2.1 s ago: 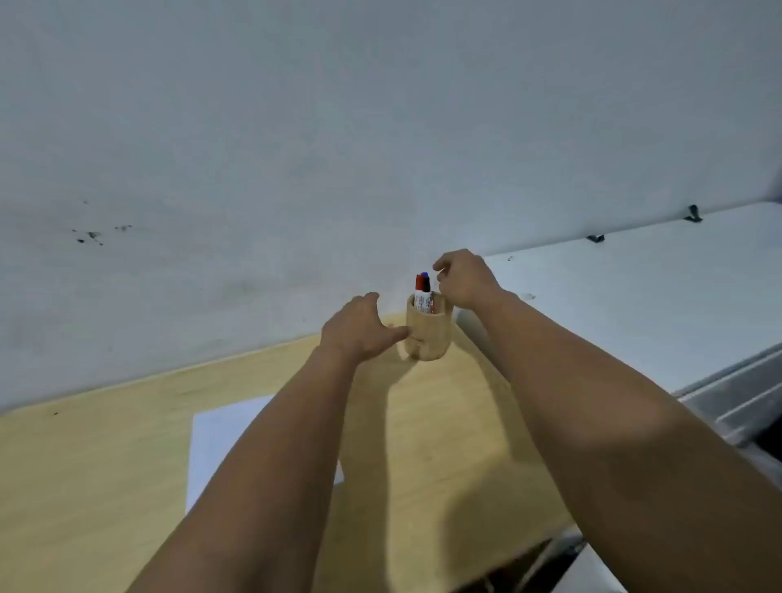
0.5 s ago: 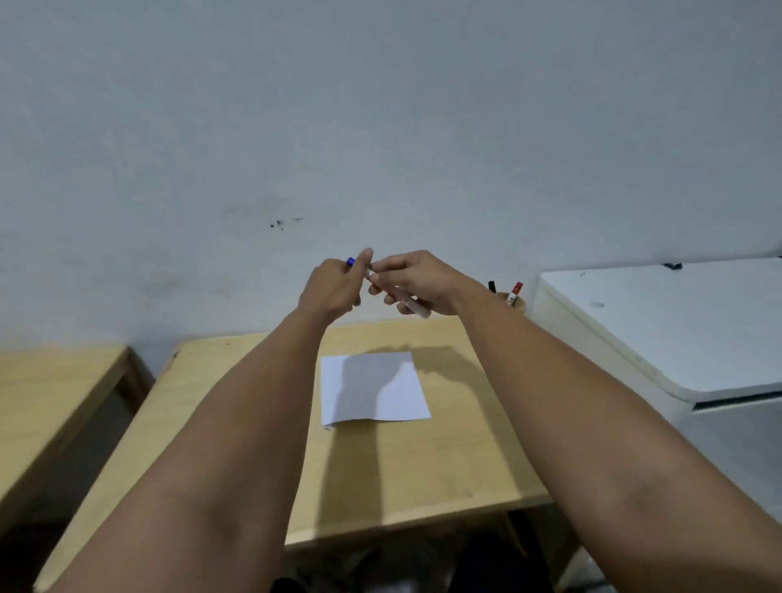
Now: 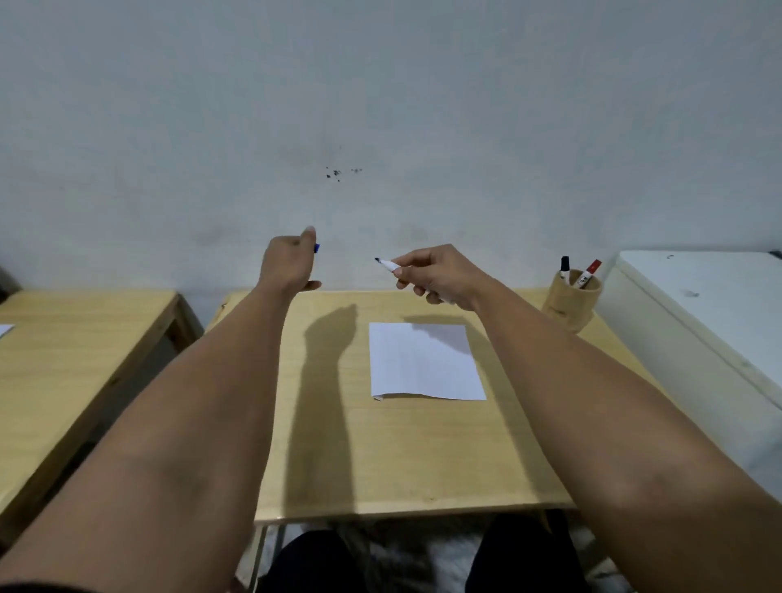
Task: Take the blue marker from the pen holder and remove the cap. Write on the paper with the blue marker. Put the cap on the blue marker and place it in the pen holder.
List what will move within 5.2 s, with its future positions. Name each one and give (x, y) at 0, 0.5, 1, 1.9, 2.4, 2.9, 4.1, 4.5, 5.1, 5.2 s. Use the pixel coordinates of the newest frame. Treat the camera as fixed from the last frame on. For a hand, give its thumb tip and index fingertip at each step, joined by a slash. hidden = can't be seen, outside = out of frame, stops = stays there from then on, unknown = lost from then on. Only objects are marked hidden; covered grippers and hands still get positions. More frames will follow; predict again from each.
blue marker with white barrel: (403, 273) (445, 259) (412, 341) (417, 317) (403, 320) (402, 323) (420, 283) (404, 316) (418, 308) (428, 310)
blue marker cap: (316, 248) hidden hidden (338, 333) (338, 333) (338, 333) hidden (346, 333) (394, 296) (402, 299)
left hand: (310, 227)/(315, 259) (347, 328)/(332, 332) (381, 357)/(374, 350) (388, 390)/(377, 354) (385, 388)/(357, 351) (388, 389)/(357, 353) (374, 349)/(351, 334) (338, 328)/(347, 331) (390, 292)/(395, 295) (398, 295)/(402, 299)
right hand: (401, 272)/(394, 270) (431, 267)/(428, 254) (398, 341)/(394, 330) (399, 300)/(392, 299) (383, 311)/(383, 326) (385, 320)/(385, 334) (431, 278)/(426, 280) (416, 322)/(413, 315) (426, 314)/(424, 311) (432, 317)/(432, 315)

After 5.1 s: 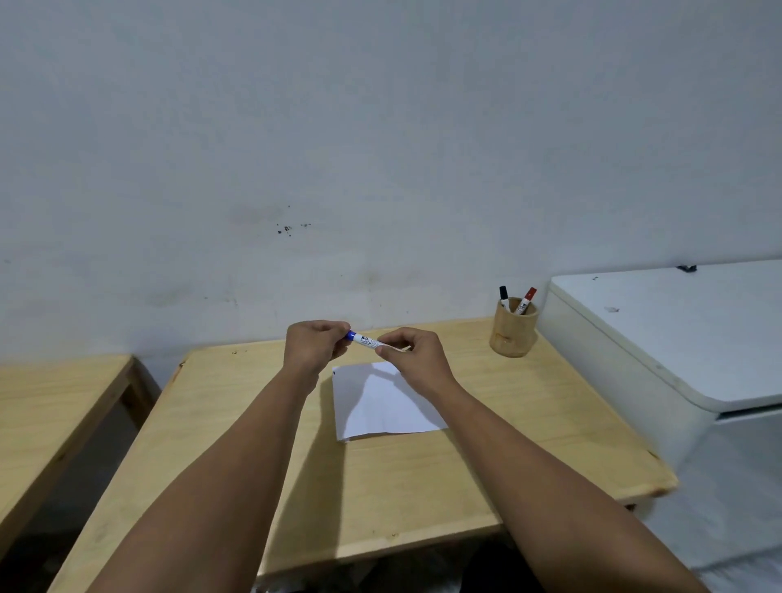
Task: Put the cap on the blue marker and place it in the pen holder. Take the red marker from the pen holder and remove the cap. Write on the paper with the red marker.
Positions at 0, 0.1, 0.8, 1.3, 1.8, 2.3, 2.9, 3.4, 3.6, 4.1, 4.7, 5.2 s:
blue marker with white barrel: (374, 345) (383, 345) (533, 278) (517, 304) stops
blue marker cap: (349, 335) (357, 338) (545, 250) (514, 288) stops
red marker with white barrel: (523, 306) (523, 306) (530, 304) (534, 303) (547, 249) (415, 298) (362, 298) (387, 311) (371, 327) (367, 353) stops
red marker cap: (530, 293) (530, 293) (533, 292) (535, 291) (558, 214) (385, 283) (337, 330) (301, 363) (288, 376) stops
left hand: (345, 332)/(350, 334) (353, 334)/(357, 338) (516, 330)/(485, 293) (530, 329)/(510, 303) (512, 313)/(488, 283) (383, 255)/(378, 300) (297, 365)/(280, 368) (319, 378)/(306, 368) (349, 408)/(333, 381) (344, 415)/(326, 379) (344, 423)/(315, 386) (344, 422)/(315, 385)
right hand: (382, 350)/(379, 346) (387, 352)/(386, 350) (536, 281)/(534, 275) (530, 301)/(530, 307) (551, 222)/(551, 224) (399, 288)/(393, 296) (374, 308)/(362, 294) (378, 305)/(369, 309) (356, 320)/(351, 333) (341, 347)/(346, 363) (339, 360)/(347, 375) (337, 358)/(346, 371)

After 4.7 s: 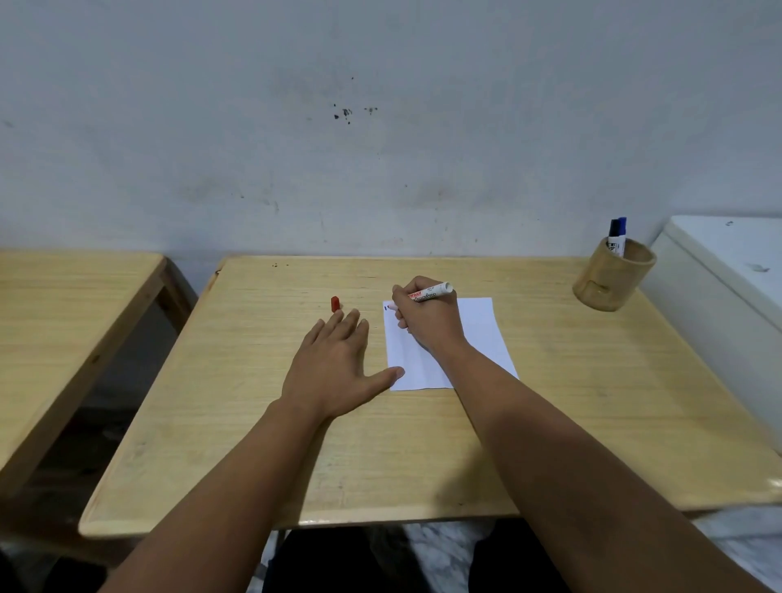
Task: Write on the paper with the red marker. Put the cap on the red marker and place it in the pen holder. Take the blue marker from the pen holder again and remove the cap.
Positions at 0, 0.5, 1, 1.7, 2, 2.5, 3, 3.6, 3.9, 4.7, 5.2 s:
blue marker with white barrel: (621, 245) (621, 245) (621, 245) (621, 245) (621, 245) (621, 245) (621, 245) (620, 248) (697, 184) (442, 250) (471, 246)
blue marker cap: (622, 225) (622, 225) (622, 225) (622, 225) (622, 225) (622, 225) (622, 225) (618, 228) (719, 131) hidden hidden
red marker with white barrel: (426, 293) (427, 292) (455, 257) (436, 272) (468, 273) (598, 204) (647, 230) (619, 251) stops
red marker cap: (335, 303) (335, 303) (335, 303) (391, 252) (430, 254) (589, 171) (646, 205) (620, 237) stops
left hand: (400, 366)/(365, 318) (400, 366)/(365, 317) (366, 312)/(346, 298) (383, 244)/(389, 245) (423, 246)/(432, 255) (581, 182)/(562, 172) (630, 286)/(588, 235) (633, 286)/(609, 250) (626, 271)/(599, 227) (382, 186)/(380, 234) (355, 291)/(335, 298)
right hand: (395, 292)/(402, 310) (394, 289)/(402, 305) (452, 250)/(451, 254) (446, 285)/(441, 272) (472, 283)/(467, 271) (593, 226)/(592, 216) (635, 234)/(642, 235) (616, 239)/(614, 235) (714, 148)/(705, 144) (422, 236)/(413, 247) (465, 243)/(451, 231)

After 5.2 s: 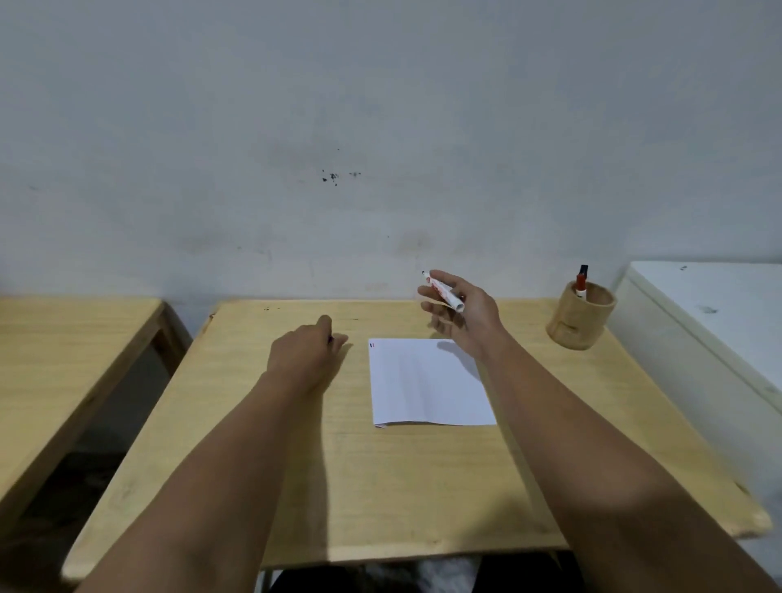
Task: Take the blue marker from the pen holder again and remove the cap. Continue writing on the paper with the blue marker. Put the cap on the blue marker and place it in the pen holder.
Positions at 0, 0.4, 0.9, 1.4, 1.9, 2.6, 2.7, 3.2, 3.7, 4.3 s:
blue marker with white barrel: (445, 292) (455, 295) (409, 328) (408, 338) (405, 338) (437, 295) (441, 293) (431, 328) (436, 324) (593, 267)
blue marker cap: hidden (332, 345) (332, 347) (332, 347) (332, 347) (332, 347) (332, 347) (347, 338) (402, 305) (607, 228)
left hand: (340, 334)/(321, 341) (354, 343)/(330, 337) (390, 399)/(375, 377) (382, 405)/(347, 379) (382, 405)/(349, 376) (366, 378)/(343, 358) (344, 353)/(330, 333) (339, 335)/(346, 336) (395, 300)/(400, 301) (555, 253)/(557, 221)
right hand: (439, 289)/(426, 279) (443, 283)/(431, 287) (387, 325)/(382, 333) (389, 335)/(392, 350) (384, 339)/(389, 352) (434, 285)/(429, 289) (434, 290)/(435, 292) (439, 335)/(436, 326) (447, 334)/(442, 322) (586, 264)/(581, 263)

